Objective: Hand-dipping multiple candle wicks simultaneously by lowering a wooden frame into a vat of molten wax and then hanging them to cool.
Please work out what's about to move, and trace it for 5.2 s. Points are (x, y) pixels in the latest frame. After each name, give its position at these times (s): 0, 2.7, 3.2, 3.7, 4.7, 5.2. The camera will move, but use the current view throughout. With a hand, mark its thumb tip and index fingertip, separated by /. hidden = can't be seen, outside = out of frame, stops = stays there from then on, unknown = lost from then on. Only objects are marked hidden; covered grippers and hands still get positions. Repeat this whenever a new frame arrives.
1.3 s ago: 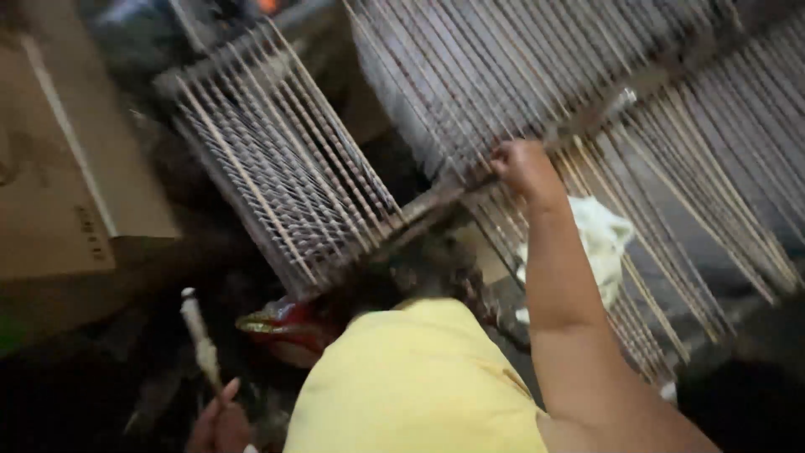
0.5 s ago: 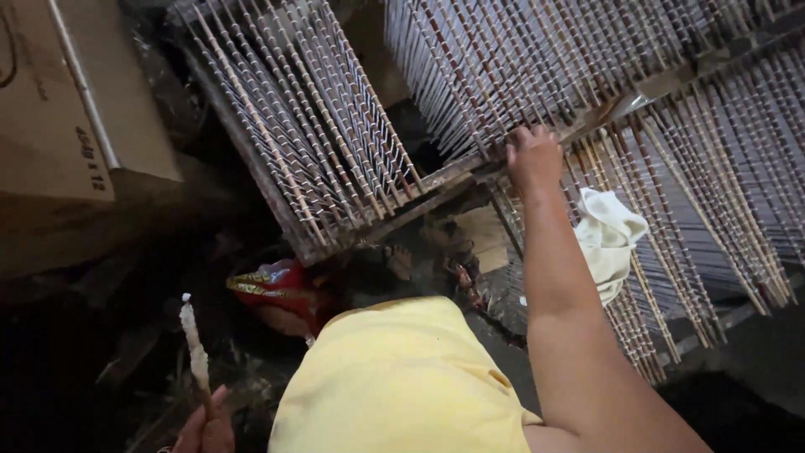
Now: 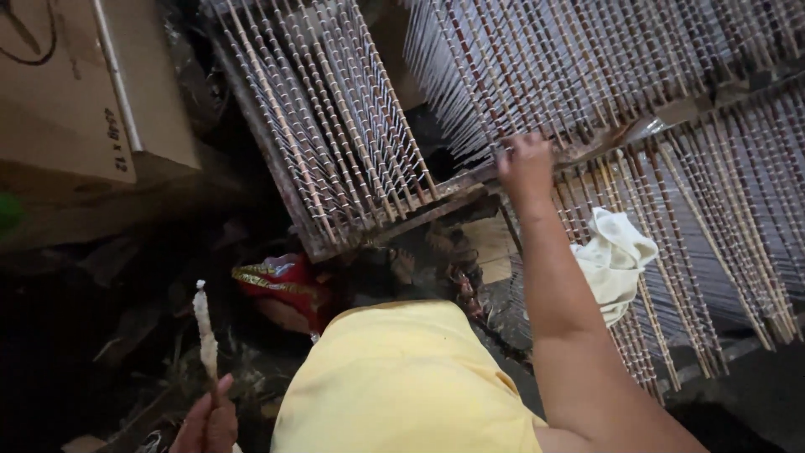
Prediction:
wax-coated wooden stick: (208, 342) (414, 328) (658, 382) (783, 338) outside (761, 436)
bunch of wooden rods with hanging wicks: (481, 53) outside outside outside outside outside
left hand: (217, 418)/(223, 383) (368, 402)/(385, 373) (600, 423)/(612, 397) (685, 391)/(700, 365) outside (747, 434)/(729, 424)
right hand: (500, 154)/(504, 144) outside outside unknown

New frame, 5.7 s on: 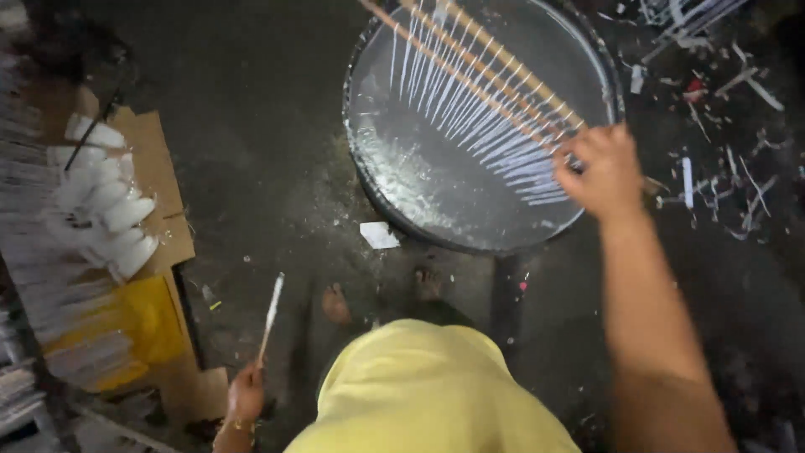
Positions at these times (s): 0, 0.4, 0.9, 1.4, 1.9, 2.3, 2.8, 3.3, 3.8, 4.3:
wax-coated wooden stick: (270, 320) (318, 338) (304, 341) (283, 325) (286, 326) (284, 334) (303, 342) (279, 358) (321, 270) (447, 220)
bunch of wooden rods with hanging wicks: (491, 73) (454, 107) (454, 118) (525, 67) (554, 66) (526, 76) (454, 110) (446, 123) (499, 77) (500, 80)
left hand: (259, 359)/(264, 357) (307, 386)/(310, 380) (293, 392)/(297, 382) (277, 369)/(285, 361) (280, 368)/(287, 363) (278, 381)/(285, 372) (298, 390)/(298, 385) (273, 411)/(278, 399) (302, 332)/(312, 317) (401, 270)/(407, 255)
right hand: (563, 152)/(563, 151) (512, 171)/(514, 166) (510, 174)/(515, 171) (596, 147)/(600, 143) (615, 148)/(617, 144) (578, 147)/(582, 146) (507, 177)/(509, 176) (491, 183)/(492, 180) (571, 153)/(573, 148) (565, 149)/(576, 143)

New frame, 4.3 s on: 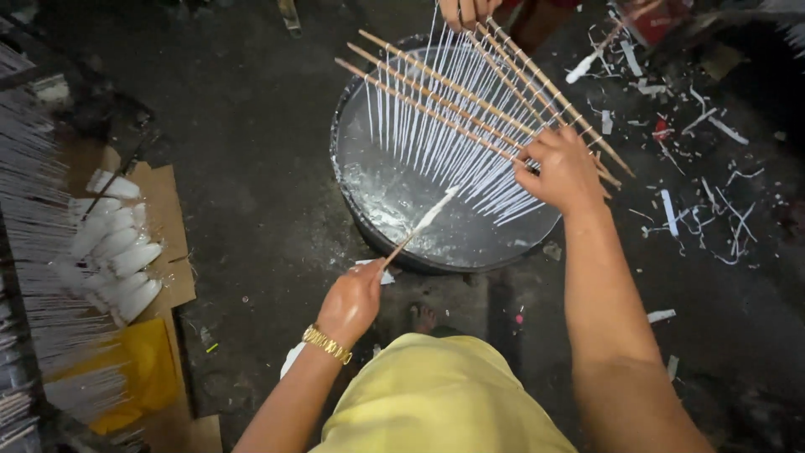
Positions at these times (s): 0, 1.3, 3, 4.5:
wax-coated wooden stick: (419, 228) (397, 217) outside outside
bunch of wooden rods with hanging wicks: (455, 111) (357, 90) outside outside
left hand: (379, 274)/(386, 261) (380, 275)/(387, 258) outside outside
right hand: (516, 164)/(524, 158) (492, 112)/(503, 94) outside outside

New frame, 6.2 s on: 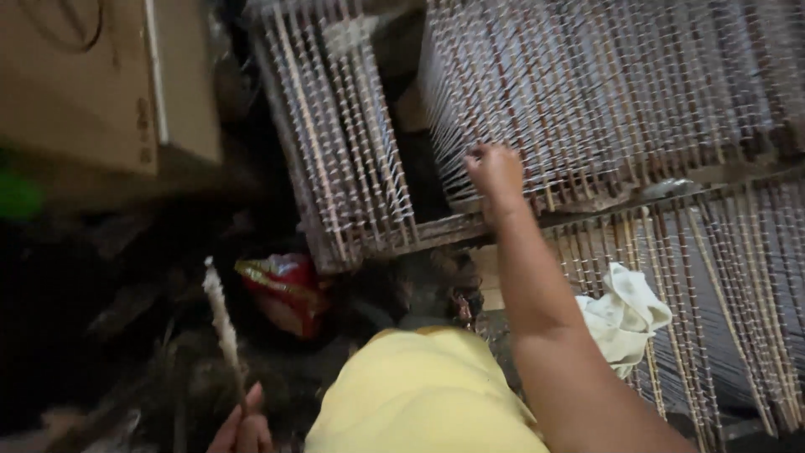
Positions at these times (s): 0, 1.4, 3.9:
wax-coated wooden stick: hidden (108, 384) outside
bunch of wooden rods with hanging wicks: (478, 82) (443, 101) hidden
bunch of wooden rods with hanging wicks: (376, 123) (364, 95) outside
right hand: (463, 159)/(474, 156) (376, 183)/(392, 180) outside

